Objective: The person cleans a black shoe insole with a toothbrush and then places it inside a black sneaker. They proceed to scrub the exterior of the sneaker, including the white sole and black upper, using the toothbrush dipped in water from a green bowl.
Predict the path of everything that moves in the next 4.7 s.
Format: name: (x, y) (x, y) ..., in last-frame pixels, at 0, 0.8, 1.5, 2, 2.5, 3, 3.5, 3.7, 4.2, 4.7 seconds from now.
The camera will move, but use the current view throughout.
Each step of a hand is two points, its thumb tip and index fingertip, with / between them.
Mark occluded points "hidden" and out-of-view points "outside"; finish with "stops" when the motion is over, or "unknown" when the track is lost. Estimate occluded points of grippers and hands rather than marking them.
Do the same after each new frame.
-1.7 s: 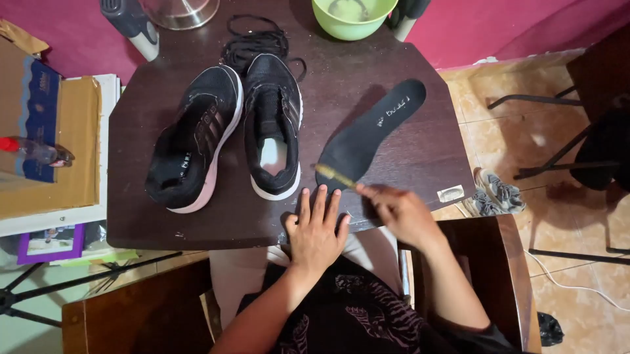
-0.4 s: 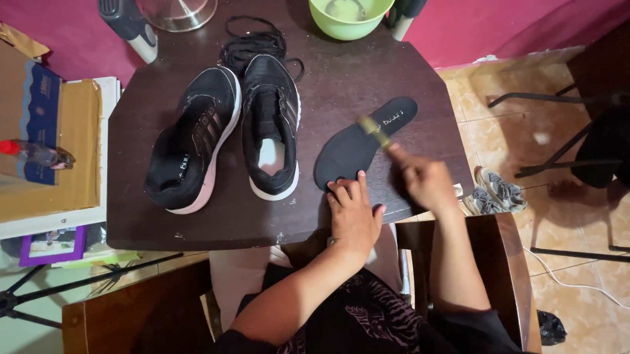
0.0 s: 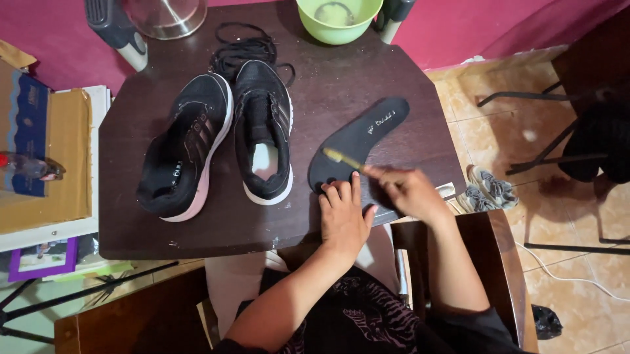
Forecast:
yellow toothbrush: (354, 164) (411, 127) (408, 130) (378, 167) (370, 186) (365, 175) (353, 197) (376, 173) (365, 155) (410, 127)
left hand: (376, 209)/(354, 176) (376, 210)/(353, 176) (376, 210)/(353, 176) (376, 212)/(353, 178) (351, 218)/(339, 191) stops
right hand: (393, 177)/(380, 176) (428, 159)/(416, 139) (421, 167)/(410, 152) (398, 199)/(385, 190) (397, 219)/(383, 209) (388, 203)/(374, 194) (385, 222)/(366, 218) (400, 198)/(387, 197) (383, 178)/(372, 182) (428, 160)/(413, 139)

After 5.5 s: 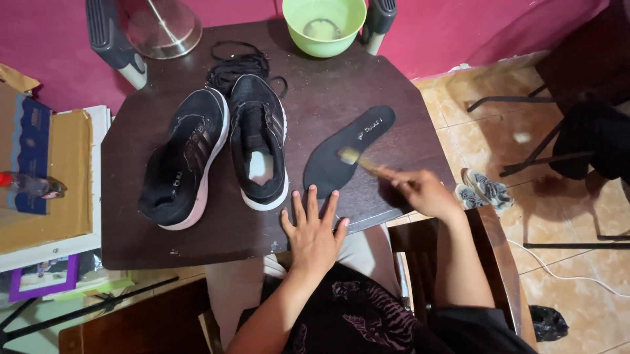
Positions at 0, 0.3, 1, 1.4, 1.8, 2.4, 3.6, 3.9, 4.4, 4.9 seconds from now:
black insole: (345, 148) (346, 140) (345, 185) (344, 159) (369, 148) (344, 160) (273, 208) (308, 199) (332, 183) (369, 157)
yellow toothbrush: (370, 166) (449, 103) (354, 136) (383, 131) (406, 113) (322, 130) (358, 126) (357, 137) stops
black sneaker with white sole: (259, 141) (259, 141) (259, 141) (257, 147) (272, 148) (282, 164) (254, 156) stops
left hand: (347, 220)/(335, 193) (344, 216)/(336, 188) (295, 165)/(313, 168) (252, 160)/(255, 126) (254, 97)/(252, 103) (242, 112)/(235, 106) (237, 210)/(243, 152) (312, 202)/(287, 147) (319, 228)/(301, 148) (274, 171)/(226, 107)
right hand: (392, 185)/(376, 176) (445, 131)/(455, 106) (356, 221)/(359, 173) (353, 185)/(376, 174) (395, 176)/(418, 163) (370, 175)/(371, 152) (380, 149)/(372, 129) (355, 197)/(350, 140) (345, 202)/(340, 166) (370, 169)/(363, 148)

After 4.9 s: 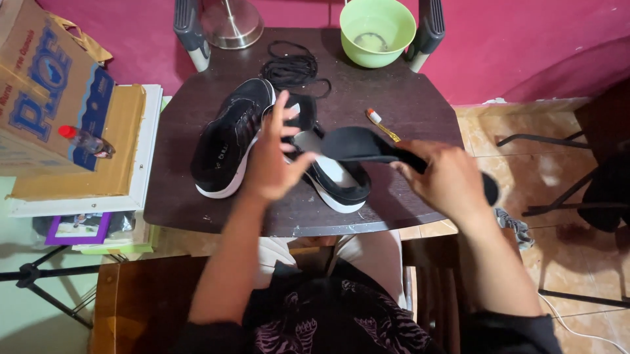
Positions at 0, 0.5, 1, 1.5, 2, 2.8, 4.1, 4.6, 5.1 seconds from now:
black insole: (402, 157) (393, 177) (399, 174) (359, 154) (360, 156) (360, 159) (356, 160) (355, 162) hidden
black sneaker with white sole: (320, 160) (313, 153) (329, 163) (328, 165) (335, 167) (339, 165) stops
left hand: (312, 158)/(283, 94) (278, 151)/(298, 79) (311, 175)/(288, 136) (308, 187)/(293, 154) (312, 187)/(304, 148) (318, 188)/(309, 146) (316, 187)/(308, 145) (316, 183)/(312, 139) (310, 169)/(311, 129)
right hand: (400, 168)/(397, 148) (377, 179)/(375, 179) (392, 175)/(391, 177) (340, 168)/(337, 158) (324, 165)/(321, 151) (387, 160)/(386, 157) (381, 148)/(381, 144) (390, 148)/(389, 151) (353, 165)/(362, 132)

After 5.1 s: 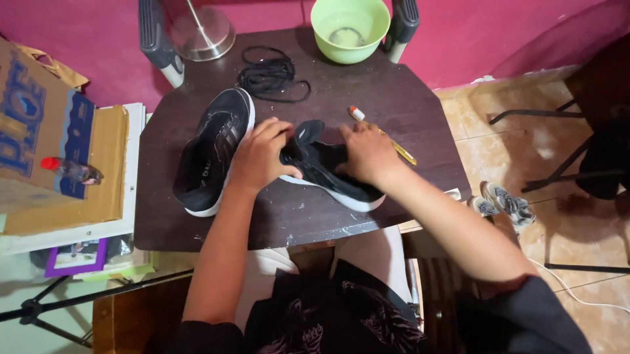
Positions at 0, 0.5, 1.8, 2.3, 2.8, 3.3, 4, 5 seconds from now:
yellow toothbrush: (386, 139) (386, 139) (386, 139) (383, 135) (412, 116) (383, 40) (369, 24) (364, 32)
black sneaker with white sole: (325, 167) (319, 163) (321, 162) (321, 157) (311, 164) (301, 165) stops
left hand: (297, 177)/(292, 136) (296, 142)/(279, 108) (333, 164)/(330, 153) (326, 207)/(302, 153) (303, 192)/(262, 135) (296, 188)/(260, 150) (295, 188)/(264, 151) (302, 187)/(264, 146)
right hand: (339, 169)/(345, 133) (331, 171)/(320, 161) (352, 163)/(346, 155) (393, 149)/(396, 147) (416, 143)/(416, 130) (395, 57)/(390, 46) (385, 29)/(376, 21) (383, 56)/(375, 38)

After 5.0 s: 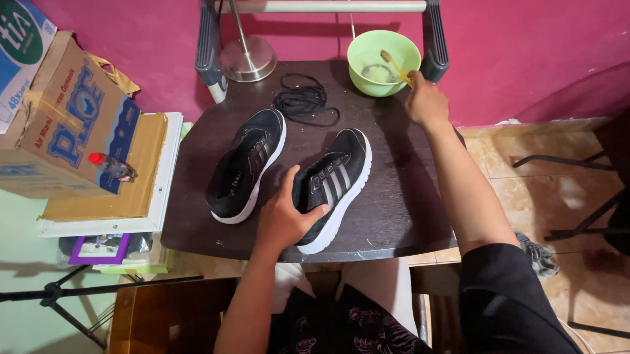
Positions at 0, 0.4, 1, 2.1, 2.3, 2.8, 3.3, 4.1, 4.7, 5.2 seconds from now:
yellow toothbrush: (399, 71) (416, 53) (420, 52) (344, 221) (343, 224) (362, 193) (350, 220) (360, 219) (364, 226) (362, 233)
black sneaker with white sole: (332, 189) (332, 188) (332, 188) (328, 176) (327, 176) (329, 176) (329, 176) (330, 177) (322, 174) (320, 173)
left hand: (328, 207)/(297, 164) (326, 207)/(298, 166) (324, 207)/(296, 165) (317, 190)/(307, 161) (317, 190)/(307, 161) (317, 190)/(307, 162) (317, 190)/(308, 161) (321, 189)/(310, 161) (315, 192)/(296, 165) (316, 190)/(295, 164)
right hand: (414, 93)/(408, 76) (422, 86)/(418, 62) (424, 78)/(429, 53) (369, 243)/(350, 224) (366, 245)/(346, 226) (384, 221)/(367, 200) (379, 247)/(359, 227) (381, 245)/(365, 224) (380, 257)/(369, 232) (381, 265)/(368, 237)

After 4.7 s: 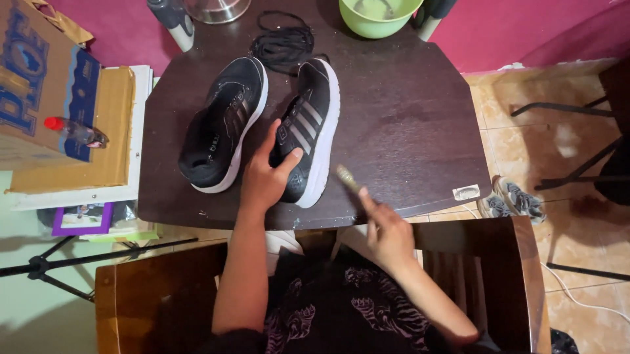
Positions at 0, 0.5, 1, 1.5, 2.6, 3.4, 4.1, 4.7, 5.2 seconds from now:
yellow toothbrush: (355, 188) (353, 194) (346, 200) (353, 199) (368, 157) (322, 202) (303, 215) (381, 144) (377, 142)
black sneaker with white sole: (307, 132) (305, 131) (309, 130) (310, 129) (316, 133) (317, 131) (320, 139) (321, 144) (316, 143)
left hand: (300, 152)/(278, 121) (301, 150)/(275, 120) (305, 152)/(279, 122) (305, 152)/(279, 120) (307, 151)/(288, 115) (305, 149)/(293, 112) (299, 154)/(297, 118) (301, 157)/(300, 119) (297, 159)/(295, 121)
right hand: (372, 218)/(361, 193) (373, 227)/(359, 199) (370, 231)/(354, 210) (378, 229)/(360, 207) (385, 191)/(375, 165) (351, 218)/(328, 204) (334, 234)/(313, 221) (393, 177)/(383, 151) (395, 173)/(383, 150)

